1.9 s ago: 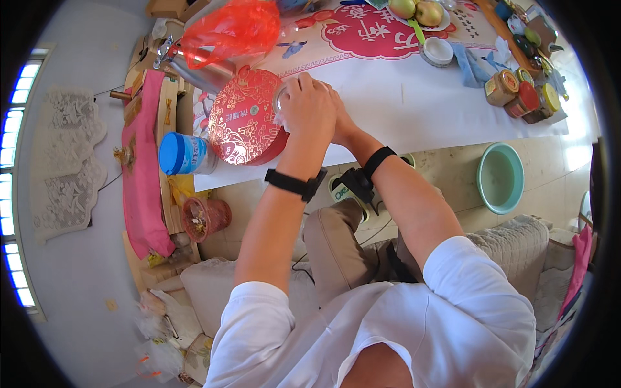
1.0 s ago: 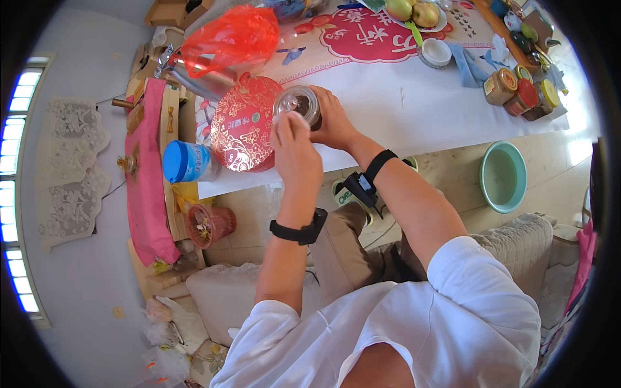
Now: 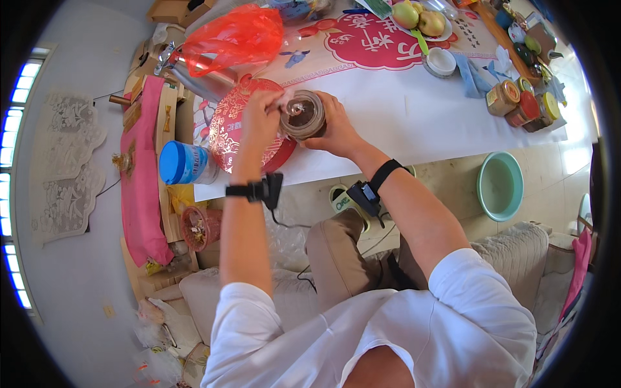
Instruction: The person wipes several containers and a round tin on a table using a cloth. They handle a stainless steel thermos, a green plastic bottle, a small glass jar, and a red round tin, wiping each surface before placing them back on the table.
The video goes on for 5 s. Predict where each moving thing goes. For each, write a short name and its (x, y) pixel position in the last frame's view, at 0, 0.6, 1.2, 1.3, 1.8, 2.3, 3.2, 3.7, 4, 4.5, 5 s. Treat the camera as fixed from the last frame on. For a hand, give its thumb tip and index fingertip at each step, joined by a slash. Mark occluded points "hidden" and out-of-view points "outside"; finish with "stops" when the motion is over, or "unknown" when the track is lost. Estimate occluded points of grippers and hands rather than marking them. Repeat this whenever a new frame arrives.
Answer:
lidded glass jar with brown contents: (303, 115) (306, 117) (306, 118) (306, 118) (304, 109) (309, 119) (319, 113) (314, 101) (314, 107) (318, 102) (317, 101)
pink and white cloth: (281, 101) (305, 90) (318, 136) (351, 136) (325, 105) (317, 109) (336, 113) (342, 112) (330, 116) (339, 109) (343, 113)
left hand: (274, 109)/(280, 94) (303, 92)/(309, 96) (334, 152)/(301, 126) (357, 156)/(338, 121) (296, 94)/(295, 94) (299, 98)/(288, 87) (317, 107)/(312, 93) (313, 89)/(290, 86) (322, 100)/(313, 79) (312, 76)/(300, 75) (315, 108)/(293, 77)
right hand: (305, 144)/(312, 93) (304, 142)/(311, 91) (330, 122)/(336, 91) (355, 133)/(339, 120) (310, 129)/(317, 102) (292, 85)/(287, 97) (332, 79)/(318, 83) (325, 138)/(335, 109) (329, 113)/(333, 92) (335, 94)/(327, 82) (324, 127)/(333, 82)

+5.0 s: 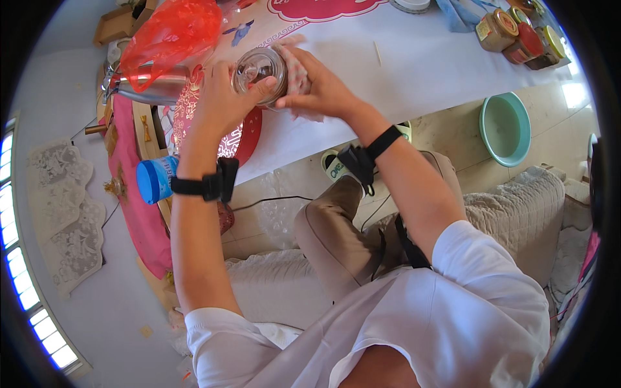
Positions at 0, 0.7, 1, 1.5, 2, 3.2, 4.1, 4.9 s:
lidded glass jar with brown contents: (264, 77) (272, 73) (266, 70) (268, 71) (282, 81) (283, 95) (268, 129) (298, 117)
pink and white cloth: (299, 82) (302, 86) (293, 94) (298, 90) (318, 84) (320, 90) (314, 121) (325, 84)
left hand: (266, 85)/(234, 58) (262, 49)/(239, 54) (264, 52)/(238, 56) (267, 51)/(238, 56) (288, 74)/(269, 37) (275, 83)/(274, 76) (246, 139)/(224, 119) (299, 137)/(290, 112)
right hand: (279, 105)/(279, 50) (283, 112)/(306, 76) (292, 96)/(291, 77) (290, 78)/(294, 57) (317, 56)/(297, 50) (283, 59)/(271, 69) (299, 88)/(290, 84) (281, 85)/(287, 99)

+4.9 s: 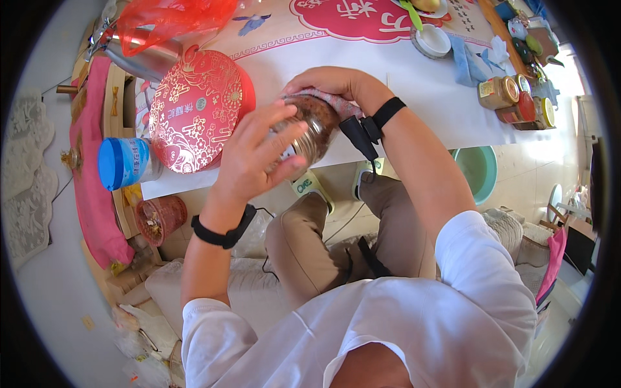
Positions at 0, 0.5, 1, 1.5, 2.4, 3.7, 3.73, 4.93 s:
lidded glass jar with brown contents: (304, 131) (282, 115) (419, 154) (565, 179) (359, 305) (445, 138) (445, 135) (410, 110)
pink and white cloth: (332, 102) (322, 138) (436, 165) (549, 175) (400, 291) (440, 159) (440, 156) (450, 145)
left hand: (305, 152)/(302, 125) (237, 90)/(243, 84) (408, 230)/(441, 85) unknown
right hand: (287, 91)/(288, 106) (338, 98)/(312, 91) (473, 108)/(430, 99) unknown

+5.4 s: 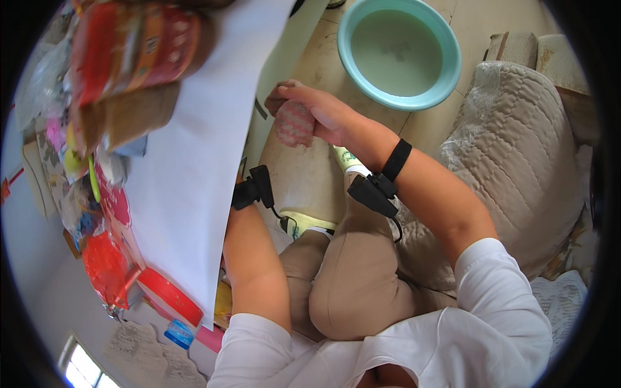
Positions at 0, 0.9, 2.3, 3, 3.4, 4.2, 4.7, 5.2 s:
pink and white cloth: (293, 120) (198, 322) (135, 258) (131, 265) (155, 291) (150, 251) (151, 251) (162, 289)
red round tin with gold pattern: (170, 296) (170, 296) (170, 296) (160, 273) (161, 262) stops
left hand: (224, 98)/(216, 93) (192, 326)/(192, 311) (167, 301)/(167, 287) (172, 297)/(165, 287) (172, 294)/(167, 283) (170, 296)/(166, 283) (165, 291)/(162, 279) (163, 289)/(162, 278)
right hand: (282, 92)/(274, 102) (179, 334)/(180, 322) (113, 256)/(126, 257) (142, 276)/(133, 262) (169, 302)/(161, 293) (143, 258)/(133, 253) (150, 255)/(134, 246) (188, 299)/(170, 292)

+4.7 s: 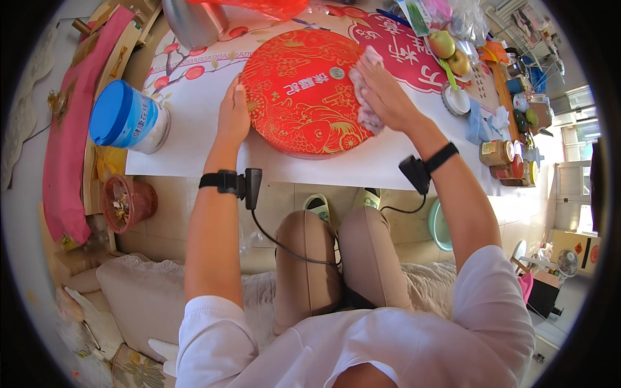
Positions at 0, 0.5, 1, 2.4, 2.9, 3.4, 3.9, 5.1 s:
pink and white cloth: (366, 93) (306, 96) (317, 93) (348, 107) (298, 114) (305, 44) (313, 115) (320, 118)
red round tin with gold pattern: (309, 92) (322, 99) (318, 99) (320, 93) (312, 95) (314, 97) (319, 97) (319, 97)
left hand: (238, 83)/(241, 75) (245, 81)/(246, 75) (319, 134)/(309, 105) (355, 138)/(372, 113) (263, 145)/(282, 119) (297, 59)/(308, 42) (332, 150)/(360, 130) (277, 76)/(273, 78)
right hand: (364, 92)/(359, 66) (290, 138)/(288, 105) (346, 98)/(353, 77) (393, 79)/(384, 69) (357, 83)/(359, 80) (363, 87)/(361, 79) (368, 115)/(362, 98) (374, 104)/(370, 90)

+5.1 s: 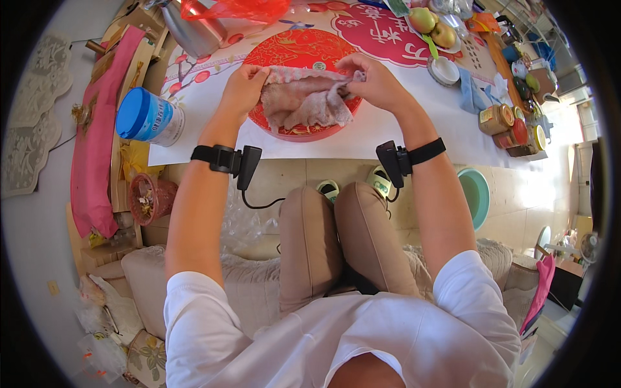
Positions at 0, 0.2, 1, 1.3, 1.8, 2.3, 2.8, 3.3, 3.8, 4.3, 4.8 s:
pink and white cloth: (305, 100) (302, 99) (326, 85) (319, 48) (273, 69) (309, 111) (344, 76) (354, 76) (377, 65) (356, 31) (314, 51)
red round tin with gold pattern: (303, 83) (303, 83) (302, 84) (302, 85) (304, 82) (306, 83) (304, 88) (308, 89) (317, 63) (322, 66) (339, 76)
left hand: (264, 70)/(263, 72) (260, 81)/(257, 73) (259, 111)/(241, 100) (262, 112)/(244, 100) (246, 116)/(233, 109) (258, 92)/(245, 74) (257, 95)/(245, 75) (262, 93)/(252, 82) (266, 95)/(235, 71) (275, 105)/(240, 81) (303, 116)/(261, 83)
right hand: (349, 80)/(344, 69) (333, 81)/(328, 71) (311, 92)/(327, 60) (316, 51)/(318, 28) (244, 101)/(234, 95) (296, 156)/(286, 141) (346, 67)/(344, 51) (356, 58)/(353, 49) (374, 51)/(385, 24) (349, 61)/(346, 5) (324, 83)/(290, 43)

